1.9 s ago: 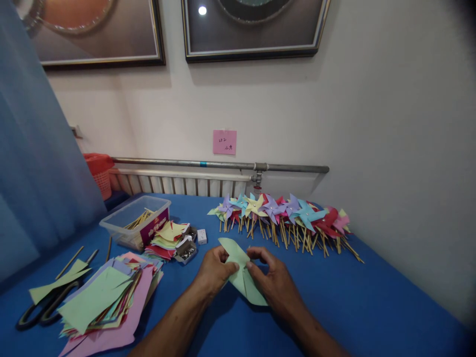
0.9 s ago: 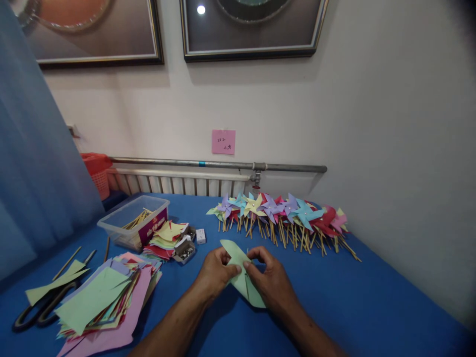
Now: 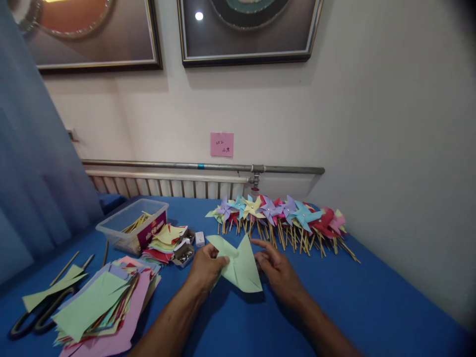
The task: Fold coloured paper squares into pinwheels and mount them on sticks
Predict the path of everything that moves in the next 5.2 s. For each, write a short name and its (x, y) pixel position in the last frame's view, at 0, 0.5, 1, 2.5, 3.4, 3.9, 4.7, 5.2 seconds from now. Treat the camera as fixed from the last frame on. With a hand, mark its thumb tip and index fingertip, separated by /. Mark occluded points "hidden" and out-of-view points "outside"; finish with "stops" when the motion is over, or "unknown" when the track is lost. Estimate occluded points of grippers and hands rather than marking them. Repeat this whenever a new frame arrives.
light green paper pinwheel: (236, 263) (232, 263) (238, 264) (239, 265) (239, 265) (240, 265) stops
left hand: (233, 259)/(229, 250) (231, 259)/(229, 251) (238, 263)/(233, 254) (242, 262)/(236, 259) (240, 262)/(236, 253) (244, 265)/(241, 255) (242, 258)/(236, 262) (243, 261)/(234, 263)
right hand: (256, 255)/(249, 246) (248, 266)/(245, 269) (243, 265)/(244, 273) (244, 262)/(247, 259) (243, 259)/(254, 239) (241, 263)/(246, 252) (248, 260)/(250, 252) (246, 261)/(248, 253)

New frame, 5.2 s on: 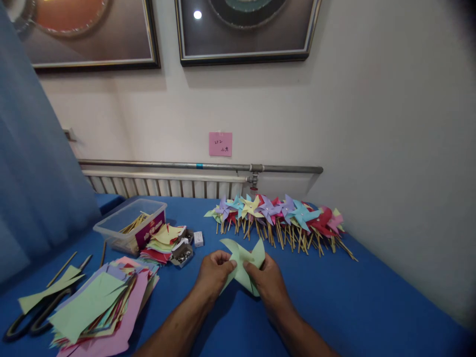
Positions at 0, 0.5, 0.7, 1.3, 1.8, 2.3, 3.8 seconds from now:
left hand: (241, 261)/(233, 263) (243, 264)/(234, 264) (242, 266)/(235, 262) (240, 262)/(234, 264) (228, 254)/(229, 257) (229, 260)/(233, 262) (238, 262)/(232, 266)

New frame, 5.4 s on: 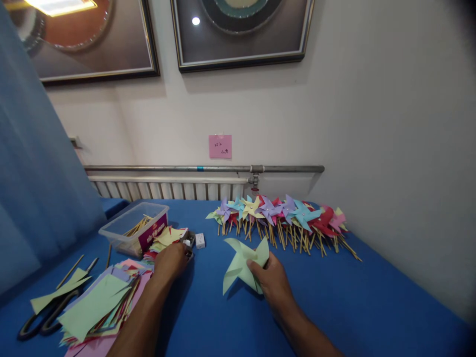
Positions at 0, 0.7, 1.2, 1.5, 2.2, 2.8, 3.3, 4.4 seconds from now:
left hand: (185, 256)/(188, 259) (186, 250)/(188, 255) (209, 266)/(211, 271) (210, 265)/(211, 271) (217, 270)/(218, 274) (242, 269)/(238, 265) (237, 269)/(237, 267) (217, 246)/(220, 258)

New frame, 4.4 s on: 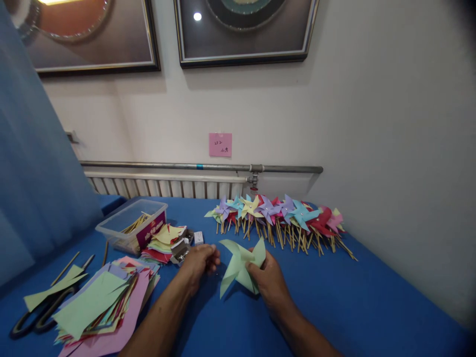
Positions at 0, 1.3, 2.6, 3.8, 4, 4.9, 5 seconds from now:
left hand: (216, 244)/(218, 257) (211, 268)/(214, 272) (238, 262)/(239, 266) (235, 262)/(237, 267) (235, 263)/(236, 268) (233, 253)/(230, 248) (234, 251)/(232, 255)

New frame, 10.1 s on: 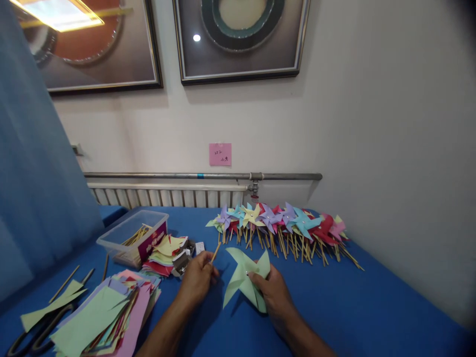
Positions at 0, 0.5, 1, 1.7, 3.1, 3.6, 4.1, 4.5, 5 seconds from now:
left hand: (215, 264)/(218, 261) (231, 292)/(235, 292) (232, 288)/(235, 289) (242, 272)/(231, 289) (236, 283)/(236, 287) (238, 281)/(237, 287) (236, 285)/(239, 291) (239, 289)/(240, 292) (238, 289)/(239, 291)

